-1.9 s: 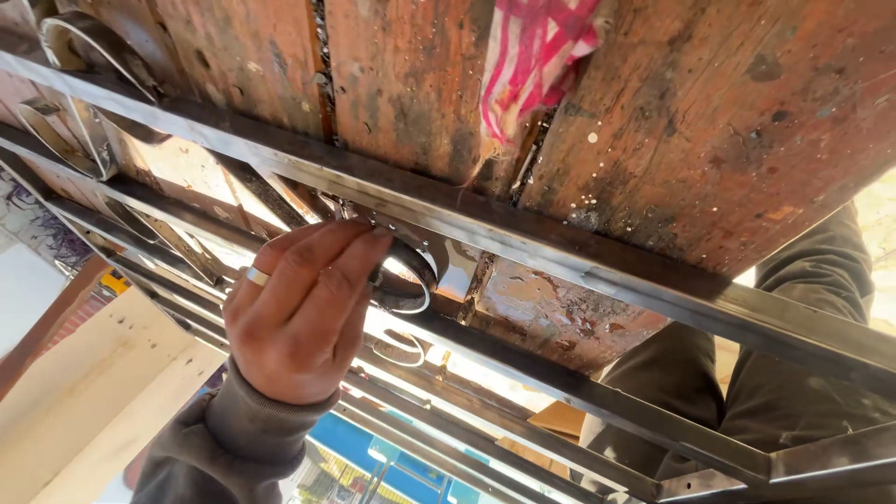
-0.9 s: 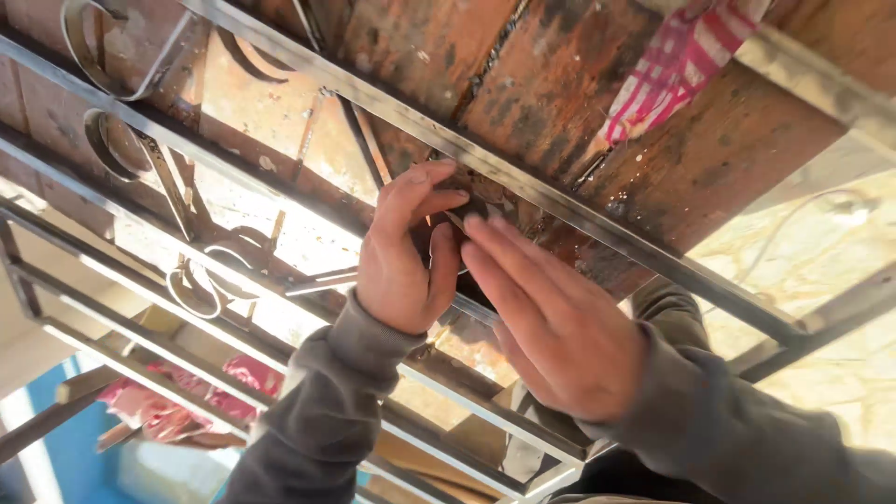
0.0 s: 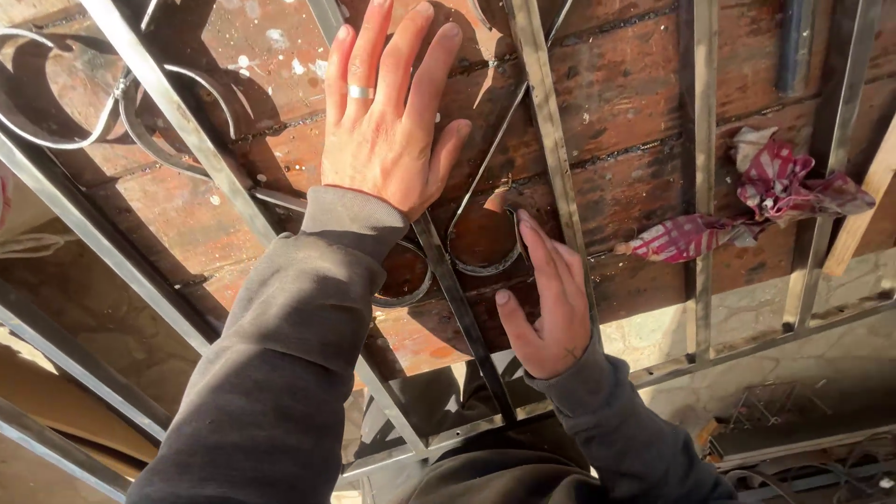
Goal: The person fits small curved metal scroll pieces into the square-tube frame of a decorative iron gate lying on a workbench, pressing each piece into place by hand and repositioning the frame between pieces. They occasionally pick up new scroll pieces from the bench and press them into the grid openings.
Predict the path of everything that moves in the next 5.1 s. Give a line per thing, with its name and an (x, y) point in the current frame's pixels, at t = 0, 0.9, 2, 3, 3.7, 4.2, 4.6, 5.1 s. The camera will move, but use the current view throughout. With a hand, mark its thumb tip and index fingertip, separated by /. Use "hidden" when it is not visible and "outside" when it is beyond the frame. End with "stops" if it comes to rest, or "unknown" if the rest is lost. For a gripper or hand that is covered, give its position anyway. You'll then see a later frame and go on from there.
small dark curved strip: (512, 213) (509, 217) (522, 389) (581, 230) (590, 235) (596, 239) (591, 231) (589, 232)
left hand: (457, 132)/(448, 36) (449, 133)/(441, 68) (493, 376)/(509, 374) (555, 262)/(581, 249) (559, 282)/(573, 275) (572, 271)/(589, 265) stops
right hand: (499, 288)/(523, 221) (505, 256)/(521, 214) (551, 404)/(537, 385) (655, 220)/(685, 204) (640, 222)/(664, 204) stops

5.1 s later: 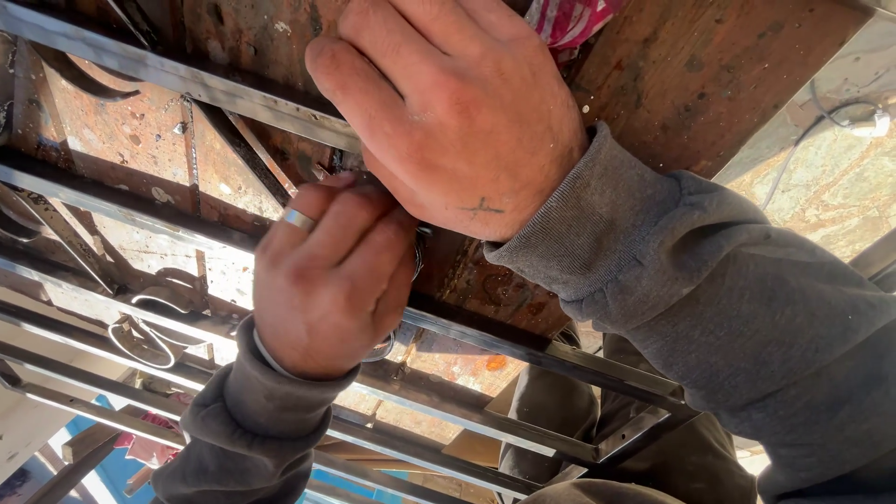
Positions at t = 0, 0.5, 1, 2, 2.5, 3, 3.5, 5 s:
small dark curved strip: (364, 171) (369, 172) (373, 172) (379, 198) (382, 210) (380, 219) hidden hidden
left hand: (400, 228)/(400, 210) (382, 242)/(399, 209) (408, 256)/(419, 227) (416, 272)/(440, 241) (418, 281)/(444, 248) (415, 286)/(439, 258) (396, 259)/(409, 232) (413, 235)/(409, 204)
right hand: (395, 93)/(343, 51) (400, 101)/(344, 52) (403, 107)/(356, 52) (396, 111)/(367, 68) (403, 99)/(368, 49) (409, 121)/(378, 78) (393, 112)/(365, 68) (388, 107)/(356, 60)

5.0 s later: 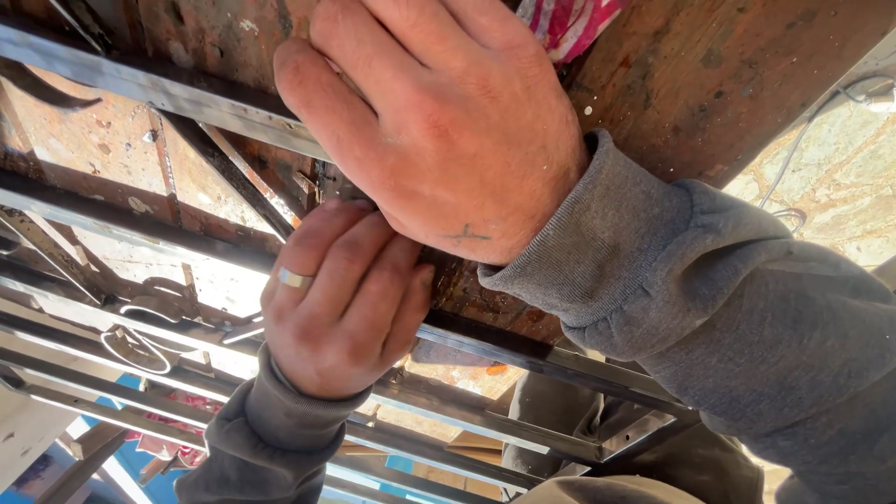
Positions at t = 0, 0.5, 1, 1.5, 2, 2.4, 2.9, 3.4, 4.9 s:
small dark curved strip: hidden hidden hidden hidden hidden (361, 220) (367, 226) hidden (308, 280)
left hand: (405, 252)/(399, 219) (391, 244)/(385, 214) (403, 252)/(373, 199) (397, 247)/(376, 211) (412, 254)/(394, 230) (409, 286)/(425, 261) (413, 302)/(430, 279) (415, 272)/(417, 241) (189, 227)/(29, 200)
right hand: (371, 116)/(332, 64) (375, 122)/(331, 60) (388, 118)/(346, 60) (385, 115)/(341, 60) (382, 116)/(340, 63) (383, 123)/(334, 68) (379, 122)/(334, 68) (381, 128)/(340, 74) (357, 370)/(291, 277)

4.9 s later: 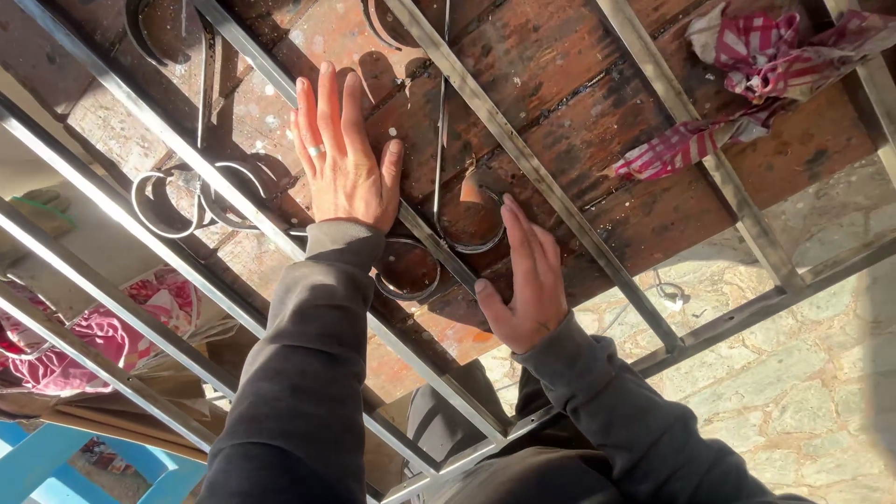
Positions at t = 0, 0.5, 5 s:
small dark curved strip: (500, 210) (485, 208) (450, 218)
right hand: (481, 274)/(504, 204) (482, 279)/(489, 198) (480, 263)/(470, 194)

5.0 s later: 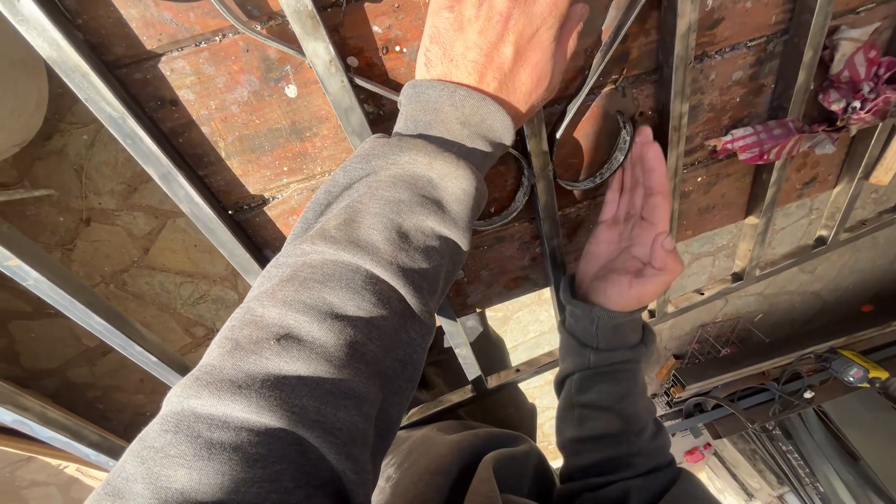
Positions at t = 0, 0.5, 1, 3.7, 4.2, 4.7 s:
small dark curved strip: (620, 146) (618, 134) (627, 127) (660, 130) stops
right hand: (673, 212)/(657, 124) (679, 204)/(657, 120) (690, 194)/(673, 108) unknown

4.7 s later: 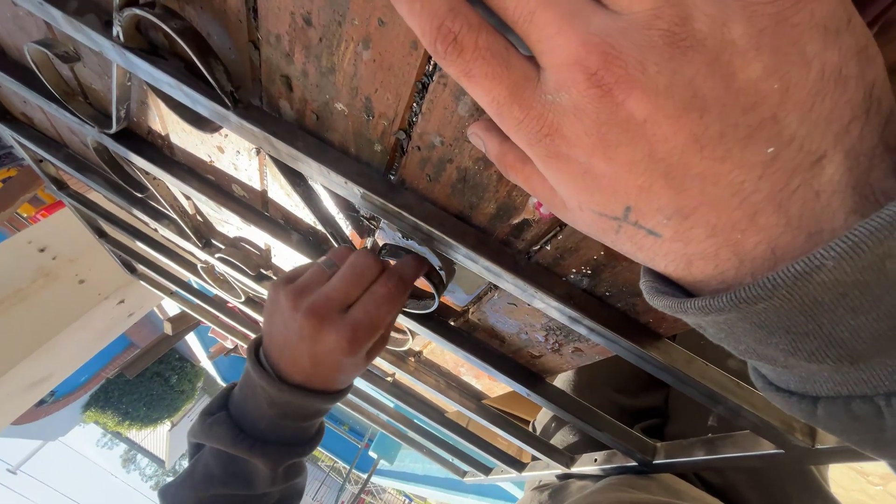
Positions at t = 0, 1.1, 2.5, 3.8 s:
left hand: (397, 277)/(406, 255) (413, 278)/(428, 260) (404, 270)/(413, 250) (412, 274)/(423, 254)
right hand: (497, 105)/outside (546, 70)/outside (532, 82)/outside (533, 92)/outside

